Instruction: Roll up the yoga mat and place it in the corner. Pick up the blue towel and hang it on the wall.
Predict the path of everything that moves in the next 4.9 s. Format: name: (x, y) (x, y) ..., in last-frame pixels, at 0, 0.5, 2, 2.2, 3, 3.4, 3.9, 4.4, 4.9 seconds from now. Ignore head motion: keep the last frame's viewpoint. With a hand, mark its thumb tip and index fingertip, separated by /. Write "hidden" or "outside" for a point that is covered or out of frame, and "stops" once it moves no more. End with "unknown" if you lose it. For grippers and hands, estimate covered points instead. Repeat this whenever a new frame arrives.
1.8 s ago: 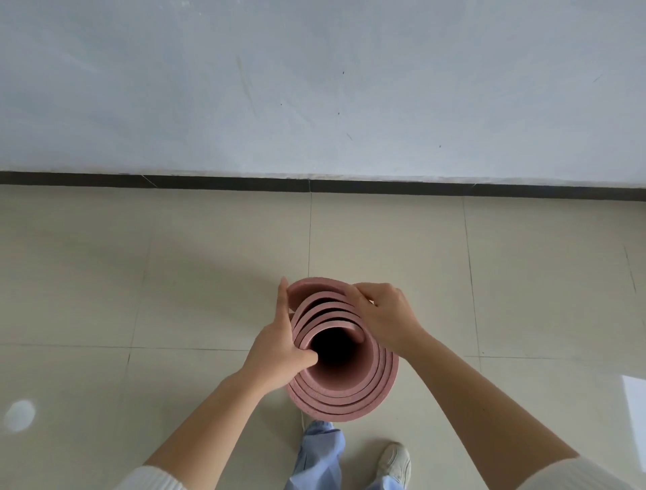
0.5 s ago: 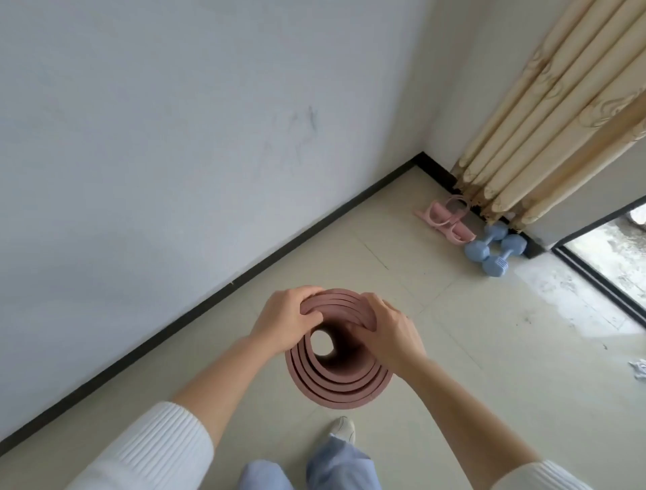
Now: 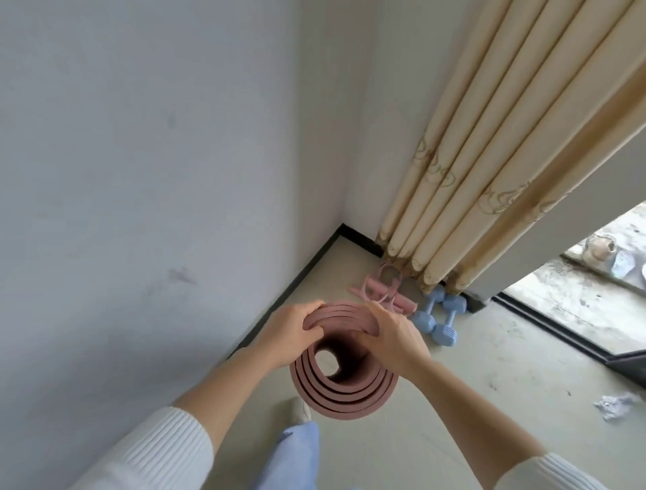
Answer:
pink yoga mat: (343, 361) (359, 270) (359, 209) stops
left hand: (322, 327)/(328, 303) (355, 201)/(354, 187) (343, 180)/(334, 175) (319, 204)/(311, 200) unknown
right hand: (355, 329)/(357, 307) (379, 202)/(379, 188) (368, 186)/(375, 176) (351, 204)/(352, 195) outside unknown

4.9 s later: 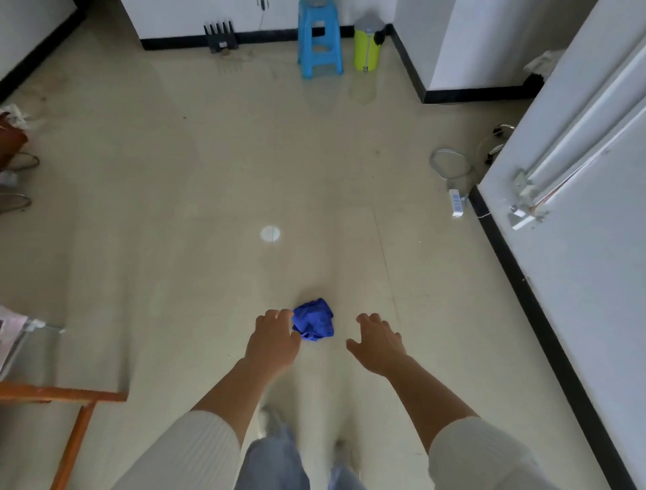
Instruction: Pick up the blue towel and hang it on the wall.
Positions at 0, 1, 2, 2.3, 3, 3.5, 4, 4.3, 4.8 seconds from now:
blue towel: (313, 319) (313, 319) (342, 235) (363, 230) outside hidden hidden hidden hidden
left hand: (294, 327)/(290, 308) (307, 331)/(309, 324) (332, 211)/(326, 212) (386, 205)/(393, 198) unknown
right hand: (349, 338)/(358, 323) (325, 325)/(331, 321) (370, 219)/(367, 227) (429, 193)/(429, 212) unknown

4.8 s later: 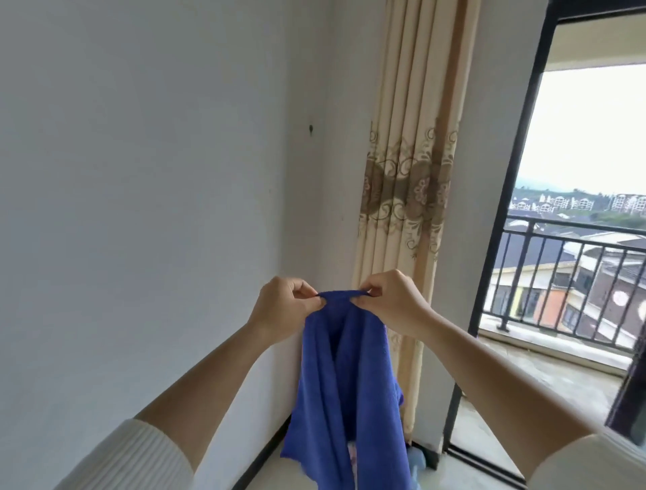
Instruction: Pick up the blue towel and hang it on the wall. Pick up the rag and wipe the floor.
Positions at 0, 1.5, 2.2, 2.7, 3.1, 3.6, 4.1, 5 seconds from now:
blue towel: (346, 389) (317, 180) (309, 179) (314, 188) (314, 188) hidden hidden hidden
left hand: (323, 300)/(320, 303) (306, 140)/(310, 141) (312, 148)/(308, 151) (302, 165)/(300, 160) (261, 207)/(254, 201) (148, 369)/(113, 356) unknown
right hand: (355, 297)/(356, 301) (332, 144)/(328, 140) (318, 151)/(314, 151) (316, 156)/(316, 149) (271, 198)/(269, 189) (162, 340)/(135, 317) unknown

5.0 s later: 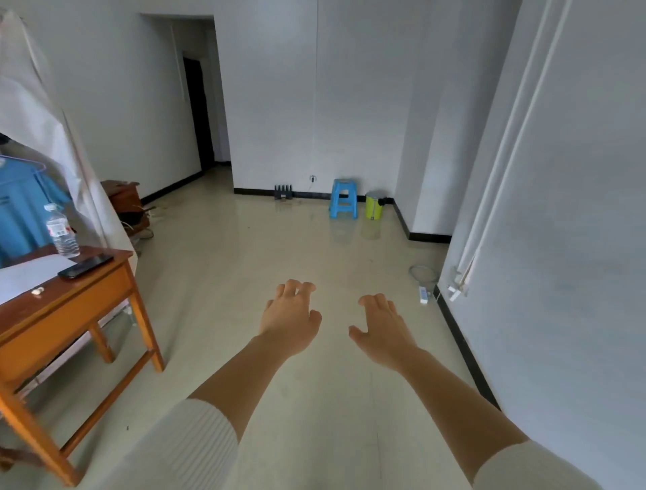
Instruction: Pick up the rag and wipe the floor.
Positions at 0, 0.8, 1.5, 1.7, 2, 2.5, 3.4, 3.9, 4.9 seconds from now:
left hand: (314, 307)/(314, 281) (289, 186)/(286, 174) (298, 157)/(295, 151) (309, 155)/(307, 149) (321, 149)/(318, 144) (330, 145)/(328, 142) (342, 157)/(339, 157) (340, 172)/(338, 173) (339, 178)/(336, 179)
right hand: (350, 324)/(359, 299) (311, 189)/(315, 182) (313, 159)/(318, 154) (321, 153)/(325, 148) (332, 148)/(336, 144) (339, 147)/(342, 144) (351, 156)/(352, 155) (348, 172)/(349, 173) (345, 175)/(345, 174)

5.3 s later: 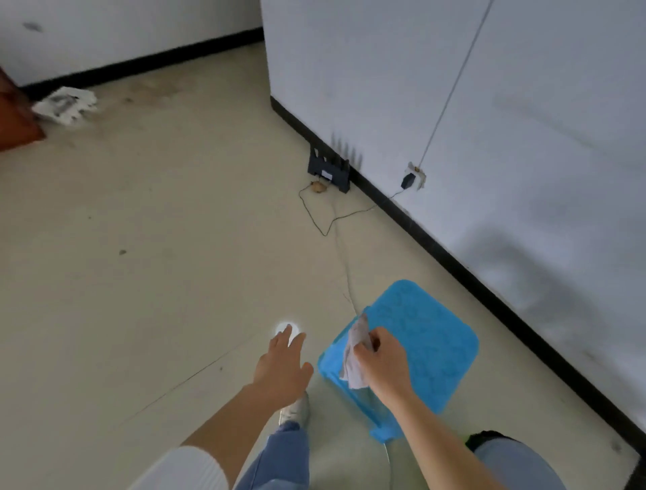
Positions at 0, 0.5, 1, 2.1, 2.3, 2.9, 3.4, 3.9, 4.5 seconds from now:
small pinkish-grey rag: (356, 354) outside hidden hidden hidden hidden hidden hidden hidden
left hand: (309, 354)/(303, 322) outside unknown
right hand: (362, 343)/(367, 351) outside unknown

